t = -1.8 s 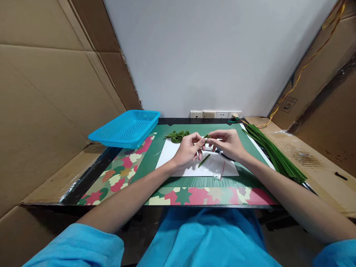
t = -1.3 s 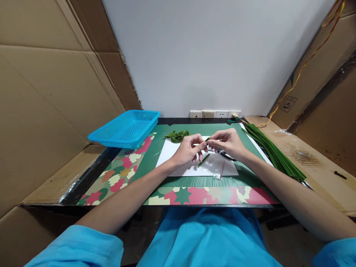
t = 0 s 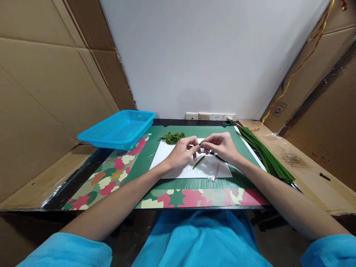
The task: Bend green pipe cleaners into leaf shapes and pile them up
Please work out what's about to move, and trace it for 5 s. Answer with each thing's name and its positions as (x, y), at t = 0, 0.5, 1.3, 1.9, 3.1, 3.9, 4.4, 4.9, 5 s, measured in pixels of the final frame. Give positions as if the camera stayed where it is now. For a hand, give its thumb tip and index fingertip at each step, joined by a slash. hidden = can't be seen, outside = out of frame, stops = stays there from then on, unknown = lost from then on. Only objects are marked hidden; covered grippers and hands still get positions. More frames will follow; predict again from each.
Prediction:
left hand: (204, 145)/(198, 150) (203, 139)/(201, 145) (204, 140)/(200, 147) (203, 140)/(198, 147) (204, 140)/(198, 147) (206, 143)/(198, 149) (205, 142)/(199, 148) (203, 140)/(202, 146) (203, 140)/(203, 144)
right hand: (202, 145)/(202, 145) (205, 143)/(205, 143) (204, 142)/(202, 142) (205, 142)/(206, 142) (215, 128)/(213, 132) (202, 146)/(203, 146) (203, 145)/(203, 145) (204, 142)/(204, 145) (204, 141)/(204, 144)

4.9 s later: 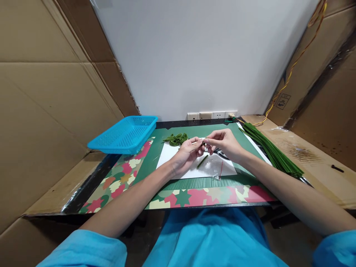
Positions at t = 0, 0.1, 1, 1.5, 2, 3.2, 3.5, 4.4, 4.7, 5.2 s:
right hand: (204, 141)/(206, 144) (205, 140)/(206, 143) (206, 140)/(207, 141) (206, 140)/(209, 143) (206, 141)/(208, 143) (202, 141)/(202, 141) (201, 143)/(200, 139) (201, 142)/(201, 142) (202, 142)/(204, 143) (202, 140)/(205, 144)

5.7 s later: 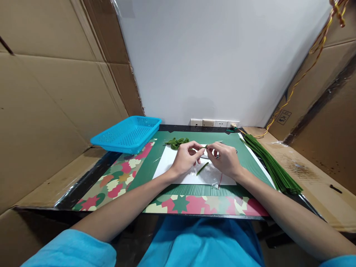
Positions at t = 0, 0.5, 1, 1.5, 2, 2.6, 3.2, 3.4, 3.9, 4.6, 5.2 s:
short green pipe cleaner piece: (206, 147) (206, 148) (205, 149) (206, 151) (205, 147) (206, 149) (208, 155) (207, 149) (210, 147) (215, 139) (210, 145)
left hand: (208, 150)/(205, 150) (206, 148)/(203, 151) (206, 149)/(203, 152) (208, 151)/(206, 154) (205, 148)/(203, 151) (208, 151)/(205, 152) (207, 162)/(208, 159) (209, 151)/(208, 151) (210, 149)/(208, 150) (218, 140)/(213, 144) (211, 154)/(209, 157)
right hand: (209, 150)/(207, 151) (208, 150)/(206, 150) (210, 150)/(206, 149) (206, 152)/(208, 155) (208, 150)/(207, 145) (206, 150)/(208, 154) (210, 155)/(210, 159) (210, 150)/(212, 155) (212, 147)/(213, 156) (218, 141)/(218, 147) (210, 144)/(218, 155)

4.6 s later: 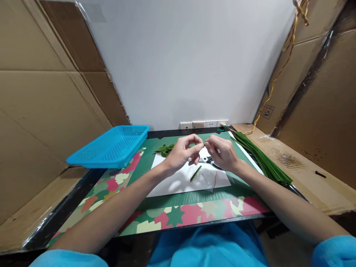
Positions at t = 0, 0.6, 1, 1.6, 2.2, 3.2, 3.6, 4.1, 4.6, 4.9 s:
short green pipe cleaner piece: (204, 144) (200, 150) (200, 152) (199, 153) (200, 154) (198, 161) (198, 156) (201, 157) (201, 155) (199, 152)
left hand: (207, 145)/(203, 149) (202, 160)/(201, 163) (201, 154)/(199, 158) (200, 158)/(199, 159) (199, 152)/(199, 158) (200, 158)/(199, 167) (199, 154)/(198, 160) (201, 156)/(201, 161) (203, 155)/(199, 157) (202, 153)/(203, 155)
right hand: (207, 145)/(208, 151) (199, 149)/(209, 160) (200, 156)/(204, 160) (198, 152)/(210, 160) (202, 153)/(210, 162) (201, 161)/(201, 163) (201, 155)/(200, 158) (203, 156)/(202, 158) (203, 154)/(204, 156) (201, 151)/(199, 148)

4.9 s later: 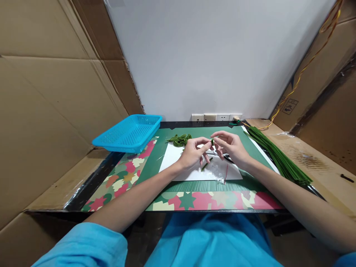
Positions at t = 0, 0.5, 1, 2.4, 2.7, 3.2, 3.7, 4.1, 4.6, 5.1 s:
left hand: (216, 142)/(215, 145) (214, 144)/(216, 144) (214, 144)/(216, 145) (215, 145)/(214, 147) (212, 144)/(212, 140) (211, 144)/(212, 143) (212, 144)/(212, 146) (213, 146)/(210, 150) stops
right hand: (214, 140)/(212, 138) (213, 144)/(209, 142) (213, 144)/(210, 141) (214, 147)/(209, 145) (216, 147)/(211, 143) (213, 145)/(213, 143) (212, 145)/(213, 145) (213, 149)/(217, 150) (211, 148)/(216, 151) (213, 146)/(213, 148)

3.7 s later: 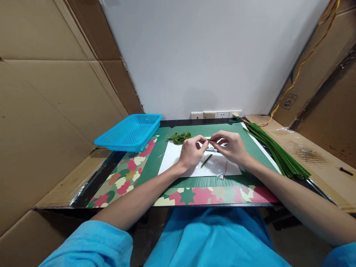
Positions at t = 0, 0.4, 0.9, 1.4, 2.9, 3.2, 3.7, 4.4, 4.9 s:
left hand: (210, 141)/(210, 143) (211, 143)/(208, 147) (209, 144)/(206, 149) (209, 143)/(206, 147) (210, 148)/(207, 153) (208, 146)/(207, 152) (207, 147)/(205, 153) (209, 145)/(207, 153) (211, 143)/(208, 151)
right hand: (210, 142)/(211, 142) (210, 145)/(214, 146) (209, 145)/(214, 148) (210, 143)/(211, 144) (214, 147)/(208, 149) (211, 147)/(204, 143) (213, 145)/(206, 142) (211, 142)/(208, 143) (213, 141)/(207, 136)

